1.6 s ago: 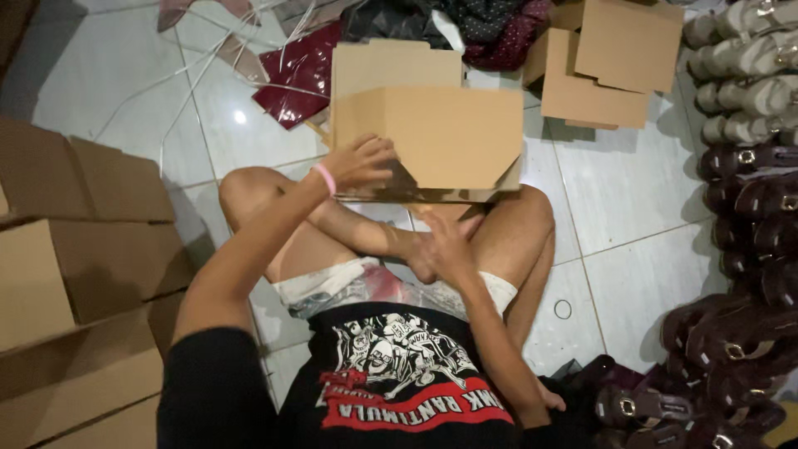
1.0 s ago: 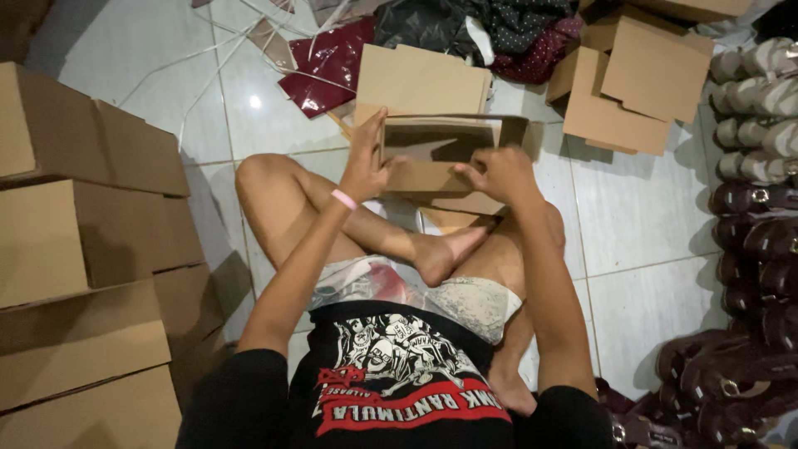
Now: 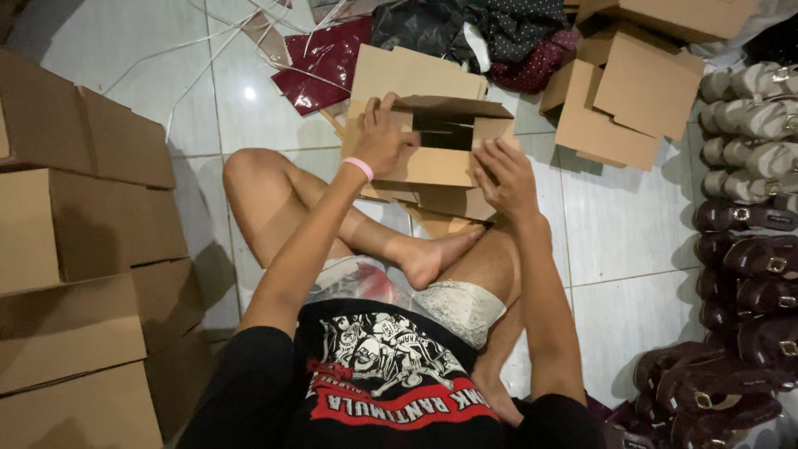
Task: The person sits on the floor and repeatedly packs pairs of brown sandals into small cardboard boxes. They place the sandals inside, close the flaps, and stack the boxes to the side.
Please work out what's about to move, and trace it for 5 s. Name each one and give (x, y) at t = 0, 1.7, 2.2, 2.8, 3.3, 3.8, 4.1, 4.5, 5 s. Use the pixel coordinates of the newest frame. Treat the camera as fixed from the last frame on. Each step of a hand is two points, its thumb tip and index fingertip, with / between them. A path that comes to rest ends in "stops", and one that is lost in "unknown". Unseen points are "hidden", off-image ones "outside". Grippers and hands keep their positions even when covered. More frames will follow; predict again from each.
small cardboard box with lid: (446, 152) (430, 150) (450, 161) stops
brown buckled sandal: (616, 438) (616, 438) (616, 438) (617, 441) (600, 330) (481, 157) (469, 163) (461, 157) (503, 253)
brown buckled sandal: outside outside outside outside (583, 370) (530, 278) (507, 264) (459, 195) (464, 287)
left hand: (408, 149)/(416, 145) (396, 73)/(379, 64) (481, 288)/(495, 263) (509, 313)/(520, 302) (514, 321)/(529, 289) (403, 184)/(423, 146) (421, 163)/(443, 131) (419, 146)/(443, 124) (441, 236)/(472, 214)
right hand: (481, 166)/(481, 146) (466, 200)/(490, 185) (519, 262)/(530, 264) (553, 431)/(589, 446) (516, 342)/(553, 353) (496, 319)/(542, 282) (512, 302)/(527, 258) (482, 231)/(475, 181) (477, 326)/(472, 271)

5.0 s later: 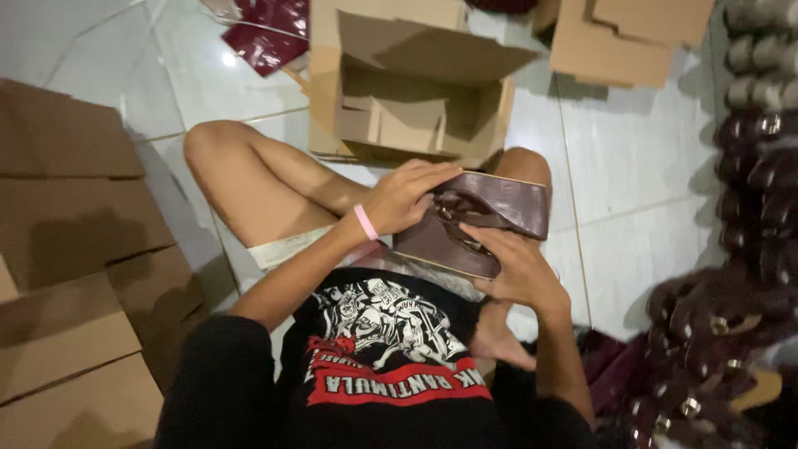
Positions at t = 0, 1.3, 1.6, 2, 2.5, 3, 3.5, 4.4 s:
brown buckled sandal: (489, 203) (483, 217) (481, 223) (477, 177) (431, 84) (429, 104) stops
brown buckled sandal: (449, 246) (480, 263) (477, 267) (472, 226) (419, 124) (422, 138) stops
left hand: (428, 191)/(457, 163) (429, 287)/(478, 222) (424, 282)/(479, 220) (415, 248)/(469, 180) (377, 143)/(416, 58) (378, 157)/(414, 80) (376, 148)/(413, 81) (375, 130)/(391, 86)
right hand: (476, 280)/(465, 225) (512, 287)/(499, 212) (506, 290)/(494, 226) (507, 252)/(498, 188) (451, 157)/(453, 78) (457, 170)/(458, 99) (457, 163)/(453, 89) (462, 150)/(473, 97)

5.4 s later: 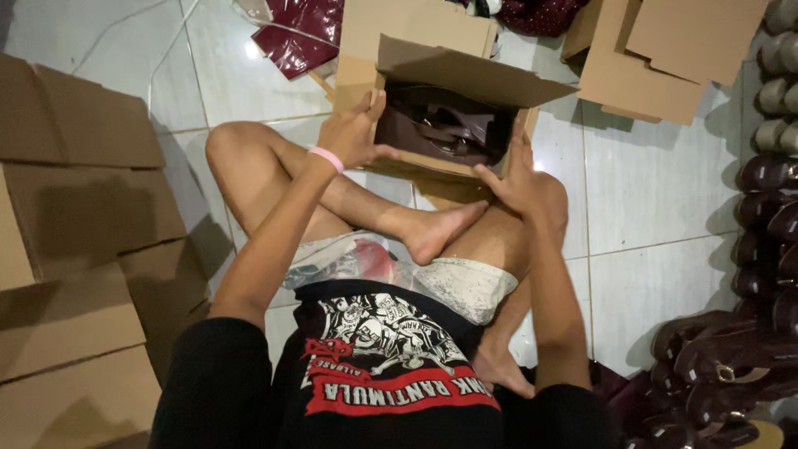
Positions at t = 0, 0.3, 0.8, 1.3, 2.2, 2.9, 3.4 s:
small cardboard box with lid: (451, 125) (447, 126) (437, 132) (448, 131) (443, 125) (441, 128) (354, 177)
left hand: (394, 158)/(381, 88) (397, 156)/(379, 90) (398, 151)/(374, 84) (403, 165)/(415, 146) (410, 173)/(421, 166) (400, 168)/(416, 155) (405, 193)/(339, 169)
right hand: (477, 172)/(521, 122) (471, 154)/(514, 113) (444, 74)/(442, 35) (464, 177)/(445, 145) (467, 174)/(456, 152) (470, 188)/(453, 156) (412, 183)/(425, 107)

